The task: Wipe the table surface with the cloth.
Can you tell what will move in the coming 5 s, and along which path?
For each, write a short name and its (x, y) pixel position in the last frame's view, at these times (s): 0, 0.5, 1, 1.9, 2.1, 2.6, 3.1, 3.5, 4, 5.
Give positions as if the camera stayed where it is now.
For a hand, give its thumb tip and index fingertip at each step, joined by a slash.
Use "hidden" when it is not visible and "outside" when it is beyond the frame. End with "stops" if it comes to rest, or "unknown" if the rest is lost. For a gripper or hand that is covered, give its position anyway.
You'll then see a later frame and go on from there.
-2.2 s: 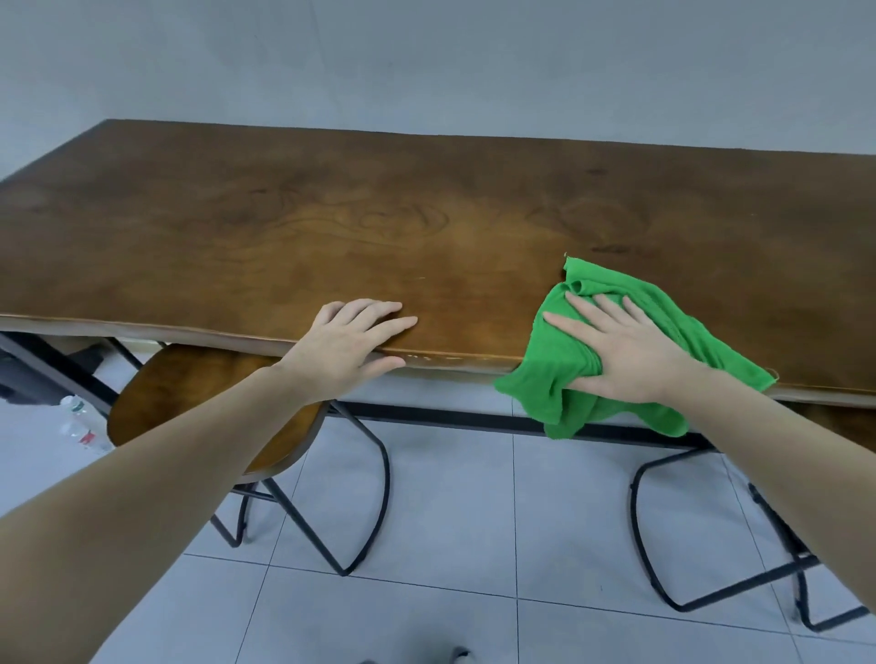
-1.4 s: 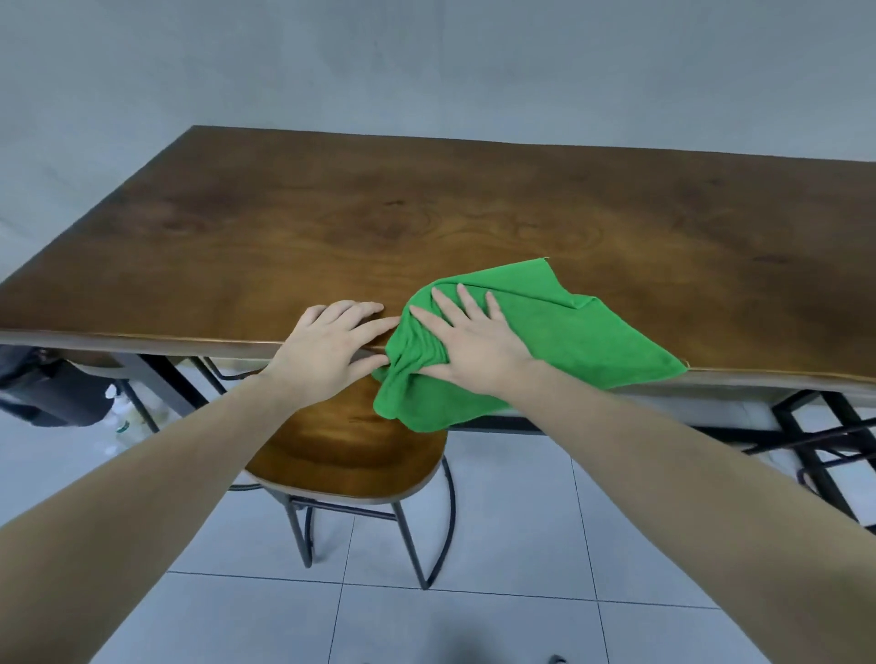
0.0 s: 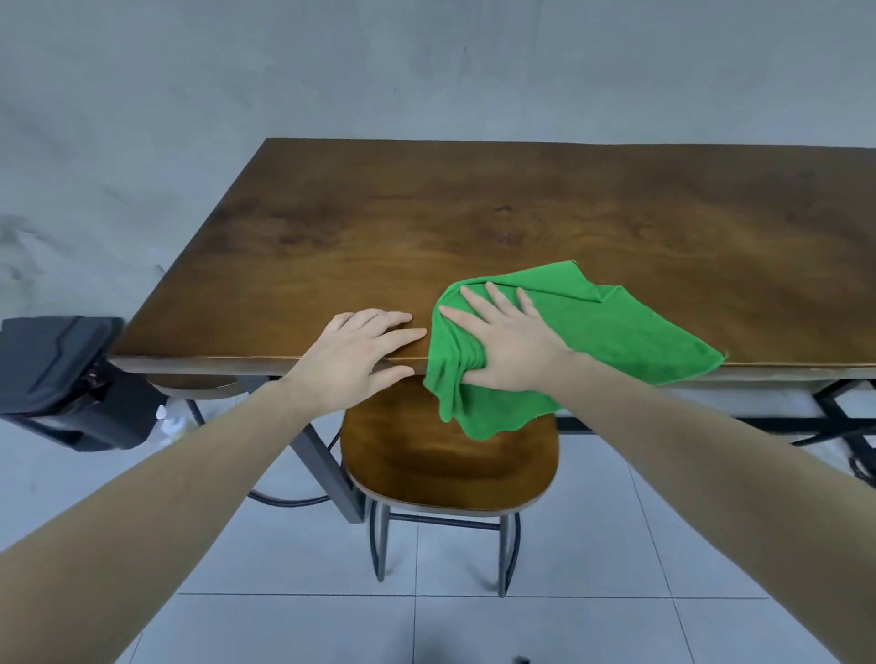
green cloth: (550, 342) (389, 351) (452, 354) (203, 341) (201, 331) (231, 284) (280, 190) (285, 175) (276, 183) (227, 246)
left hand: (408, 366)/(419, 329) (266, 372)/(278, 332) (264, 369)/(280, 330) (85, 354)/(107, 330) (59, 343)/(83, 326) (134, 266)/(151, 263) (231, 201)/(226, 191) (232, 204)/(235, 212) (232, 204)/(231, 217) (163, 272)/(161, 261)
right hand: (456, 378)/(440, 303) (314, 383)/(293, 315) (424, 385)/(402, 310) (134, 381)/(109, 324) (135, 378)/(137, 361) (193, 261)/(213, 261) (247, 169)/(255, 172) (251, 164)/(257, 167) (242, 173)/(256, 178) (188, 274)/(175, 260)

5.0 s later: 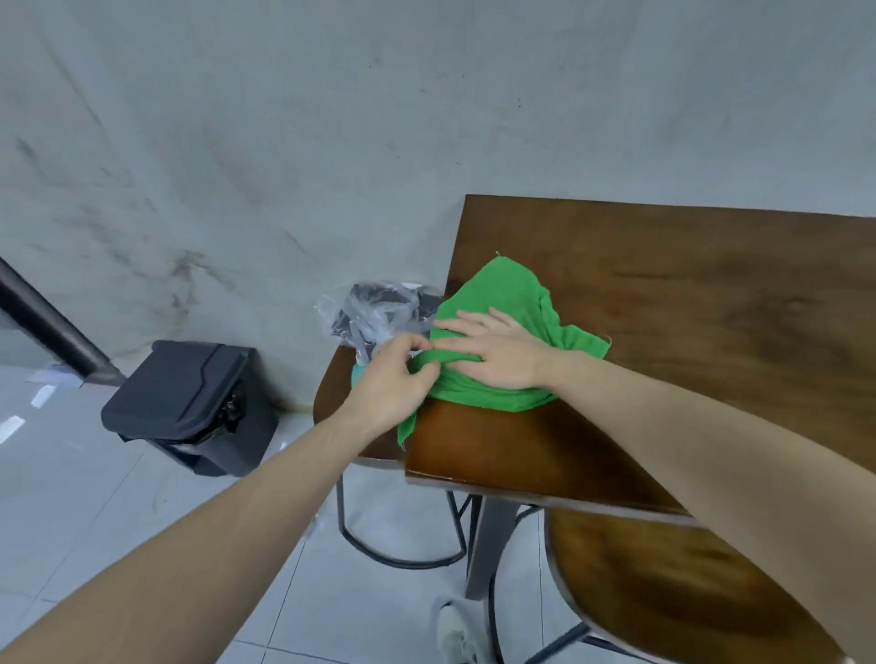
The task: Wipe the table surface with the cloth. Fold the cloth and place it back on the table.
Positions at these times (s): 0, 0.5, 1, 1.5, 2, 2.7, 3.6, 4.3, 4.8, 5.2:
green cloth: (501, 335) (607, 461) (603, 453) (611, 424) (625, 428) (638, 453) (646, 355) (716, 201) (685, 385) (630, 392)
left hand: (436, 363)/(436, 352) (539, 437)/(527, 417) (530, 371)/(524, 377) (543, 309)/(523, 313) (593, 293)/(583, 305) (693, 335)/(680, 305) (618, 178)/(640, 180) (643, 115)/(643, 106) (605, 326)/(604, 330) (567, 323)/(565, 325)
right hand: (448, 362)/(426, 342) (614, 443)/(582, 412) (676, 392)/(678, 377) (719, 325)/(736, 320) (731, 310)/(722, 305) (648, 311)/(648, 305) (776, 269)/(766, 277) (833, 126)/(824, 131) (776, 358)/(753, 360) (686, 355)/(688, 352)

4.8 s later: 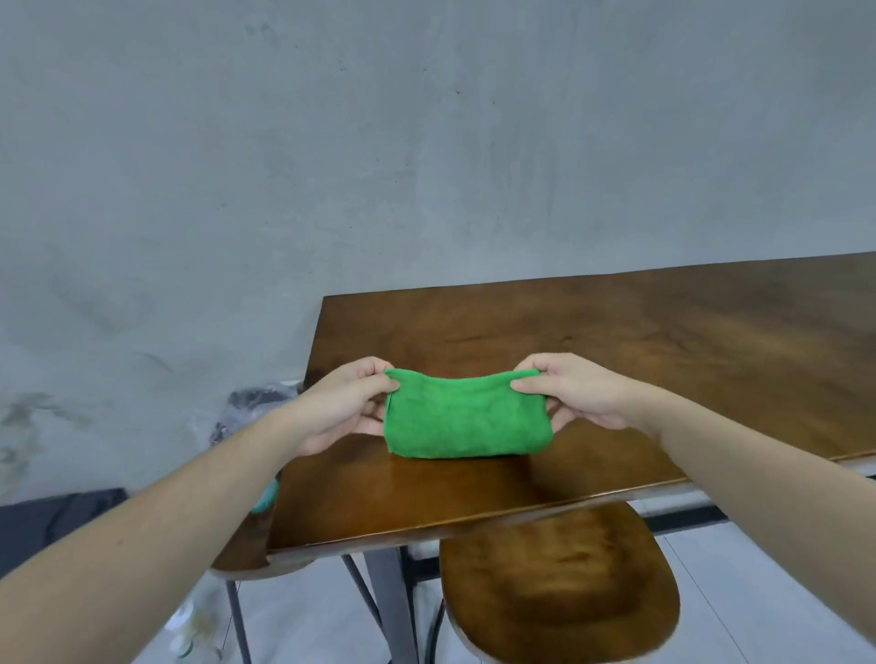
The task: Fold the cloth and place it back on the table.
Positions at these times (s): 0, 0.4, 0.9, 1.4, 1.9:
green cloth: (465, 415) (457, 432) (456, 423) (409, 367) (371, 311)
left hand: (401, 385)/(403, 388) (400, 388)/(399, 390) (404, 391)/(403, 392) (372, 347)/(372, 346) (337, 296)/(332, 291)
right hand: (513, 383)/(507, 387) (488, 394)/(492, 391) (485, 383)/(490, 378) (440, 337)/(436, 332) (400, 287)/(399, 280)

